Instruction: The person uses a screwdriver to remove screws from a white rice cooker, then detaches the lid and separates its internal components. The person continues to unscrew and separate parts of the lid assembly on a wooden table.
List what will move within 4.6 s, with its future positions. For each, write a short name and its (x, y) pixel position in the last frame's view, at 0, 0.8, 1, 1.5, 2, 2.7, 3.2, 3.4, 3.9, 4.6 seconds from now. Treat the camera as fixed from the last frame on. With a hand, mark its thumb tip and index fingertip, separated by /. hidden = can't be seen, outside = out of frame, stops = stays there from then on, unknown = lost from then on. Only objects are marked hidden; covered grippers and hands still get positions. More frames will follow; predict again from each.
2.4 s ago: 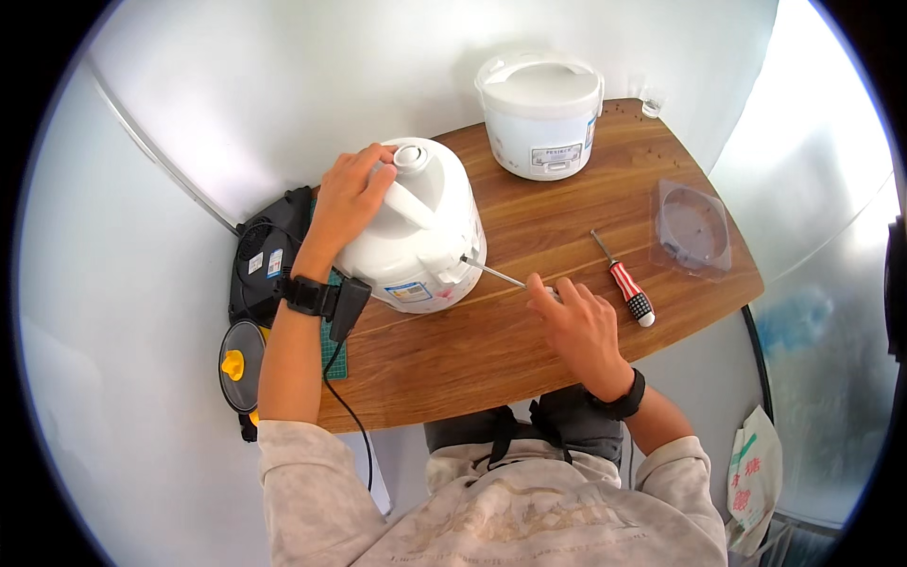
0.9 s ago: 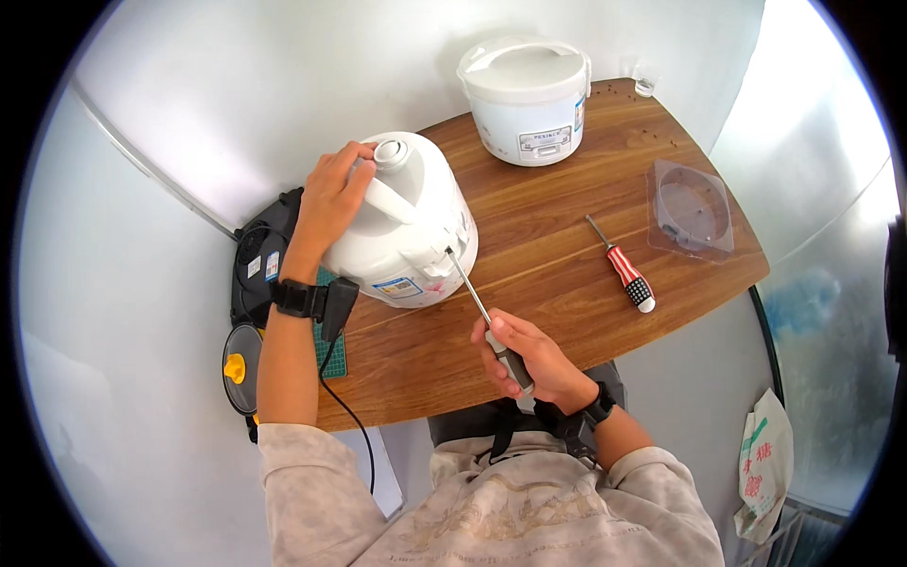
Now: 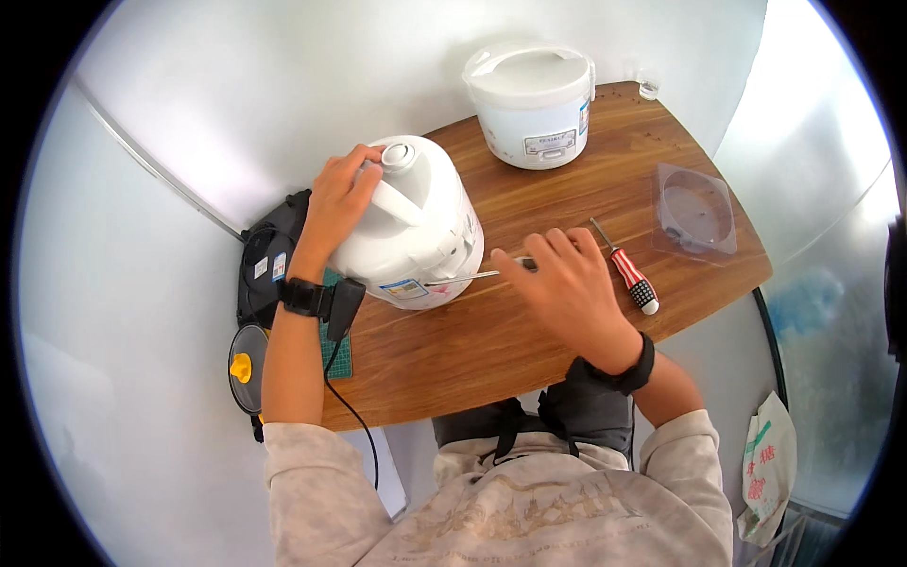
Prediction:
gray-handled screwdriver: (510, 268) (483, 337) (484, 340) (488, 335) (486, 335) (494, 333) (502, 320) (504, 320) (536, 256) (508, 320)
right hand: (529, 277)/(507, 253) (483, 325)/(467, 341) (473, 341)/(469, 345) (473, 333)/(467, 332) (484, 324)/(467, 339) (488, 321)/(476, 338) (496, 308)/(488, 330) (492, 311)/(490, 330) (541, 273)/(533, 249) (505, 303)/(487, 319)

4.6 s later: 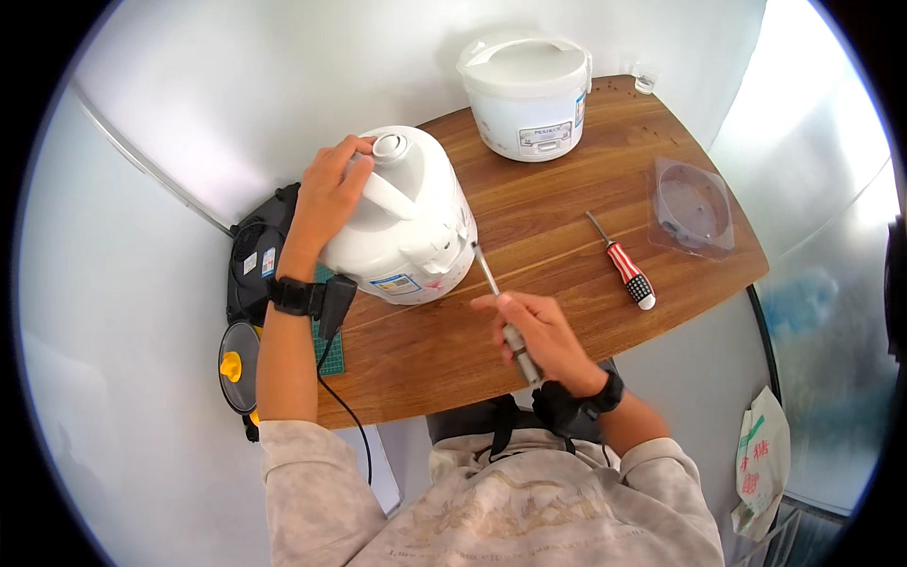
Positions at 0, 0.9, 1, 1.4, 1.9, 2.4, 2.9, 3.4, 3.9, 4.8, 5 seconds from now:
gray-handled screwdriver: (505, 315) (481, 331) (481, 330) (481, 330) (484, 329) (485, 329) (520, 277) (540, 239) (502, 314) (476, 326) (477, 325)
right hand: (501, 298)/(482, 314) (472, 297)/(454, 307) (473, 298)/(454, 307) (473, 296)/(455, 305) (472, 294)/(454, 303) (467, 295)/(454, 303) (509, 286)/(495, 261) (520, 250)/(503, 229) (486, 286)/(474, 300) (458, 280)/(461, 284) (459, 278)/(461, 283)

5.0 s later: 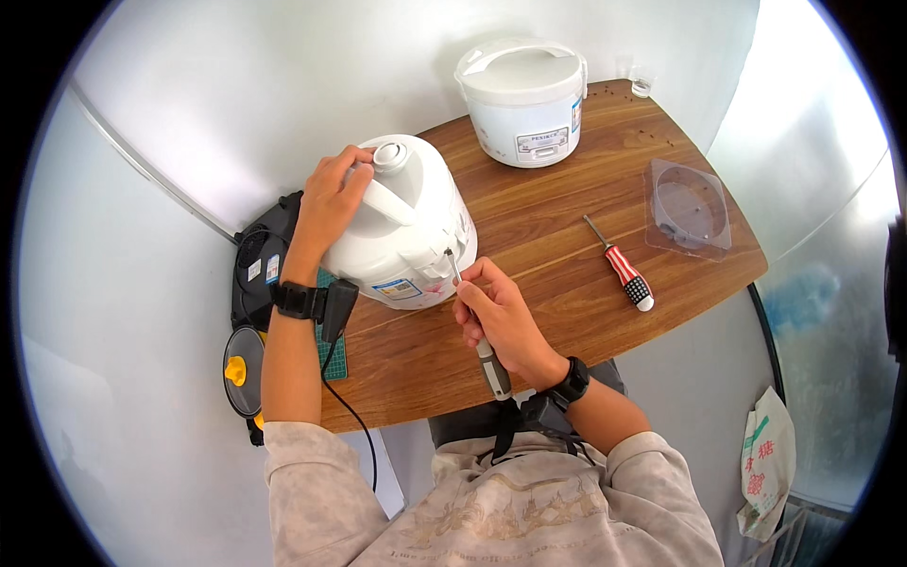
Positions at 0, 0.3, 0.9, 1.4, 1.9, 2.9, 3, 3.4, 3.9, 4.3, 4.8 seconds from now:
gray-handled screwdriver: (476, 327) (476, 327) (484, 330) (504, 290) (536, 224) (481, 329) (480, 332) (482, 332) (485, 332) stops
right hand: (458, 282)/(461, 287) (457, 284)/(459, 286) (459, 280)/(462, 285) (479, 278)/(480, 272) (486, 257)/(477, 252) (467, 269)/(443, 278) stops

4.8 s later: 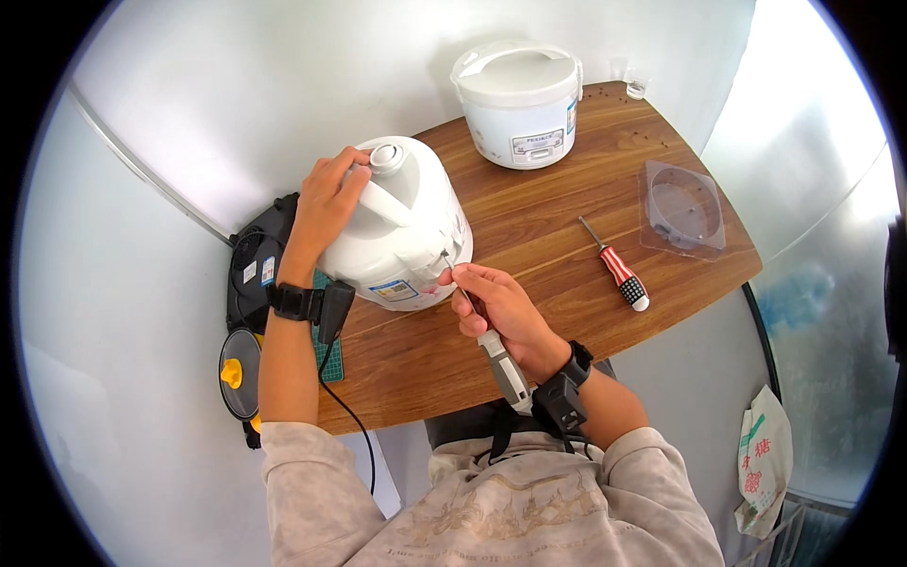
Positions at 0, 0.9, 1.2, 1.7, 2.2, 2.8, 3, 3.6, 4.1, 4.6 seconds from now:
gray-handled screwdriver: (486, 333) (497, 290) (529, 270) (505, 370) (486, 434) (502, 323) (508, 317) (505, 317) (504, 317) (494, 325)
right hand: (456, 270)/(441, 281) (455, 272)/(459, 275) (480, 273)/(465, 256) (492, 310)/(487, 325) (472, 421)/(463, 431) (503, 344)/(491, 318) (520, 322)/(498, 311) (510, 328)/(500, 327) (506, 330)/(503, 320) (490, 342)/(498, 330)

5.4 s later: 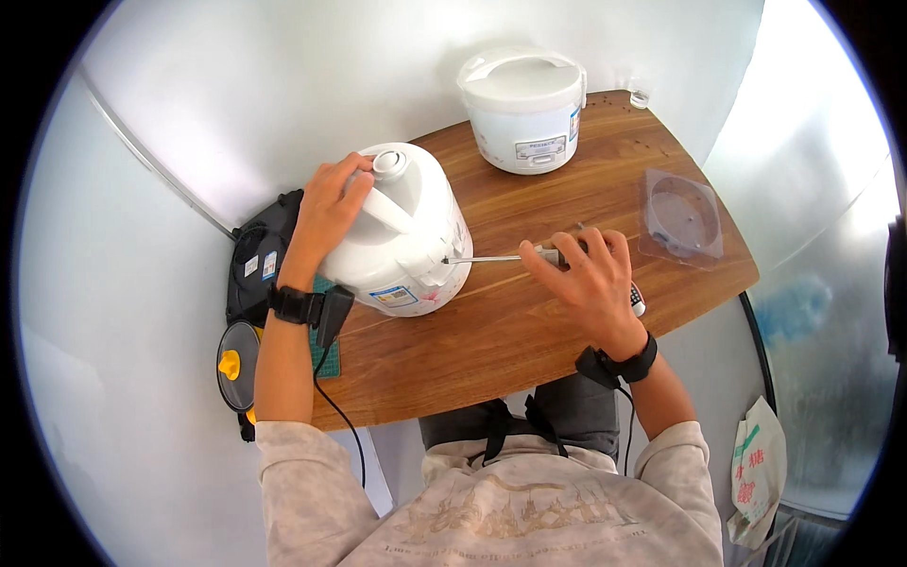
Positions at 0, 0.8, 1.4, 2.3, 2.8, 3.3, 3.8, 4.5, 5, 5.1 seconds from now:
gray-handled screwdriver: (536, 257) (499, 328) (501, 327) (498, 332) (499, 329) (495, 331) (498, 332) (531, 272) (498, 332) (496, 335)
left hand: (367, 176)/(370, 172) (368, 175)/(371, 170) (348, 168)/(346, 154) (424, 278)/(387, 202) (415, 289)/(387, 207) stops
right hand: (556, 270)/(530, 246) (502, 328)/(485, 330) (502, 324)/(487, 328) (503, 332)/(484, 336) (503, 330)/(485, 334) (501, 331)/(484, 338) (500, 332)/(483, 340) (555, 287)/(530, 260) (510, 332)/(482, 338) (507, 333)/(479, 339)

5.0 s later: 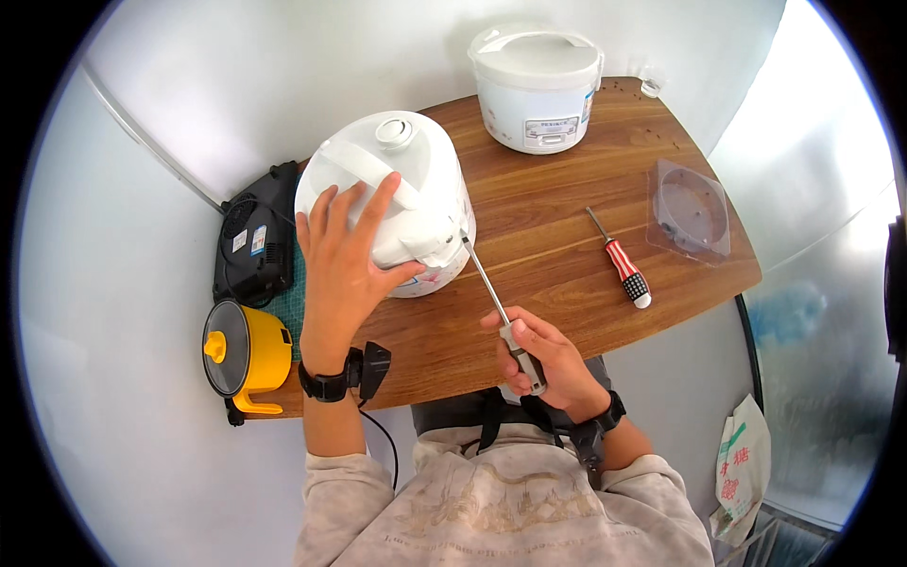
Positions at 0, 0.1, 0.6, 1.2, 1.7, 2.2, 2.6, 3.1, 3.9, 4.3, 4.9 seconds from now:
gray-handled screwdriver: (503, 318) (501, 321) (495, 318) (498, 316) (498, 318) (527, 273) (507, 314) (497, 319) (525, 276) (507, 309) (498, 316)
right hand: (516, 318)/(484, 323) (513, 319)/(481, 325) (505, 320)/(477, 326) (505, 318)/(479, 324) (494, 326)/(475, 322) (545, 287)/(531, 257) (503, 324)/(489, 309) (493, 328)/(474, 315) (542, 293)/(528, 261) (502, 321)/(492, 305) (492, 326)/(479, 319)

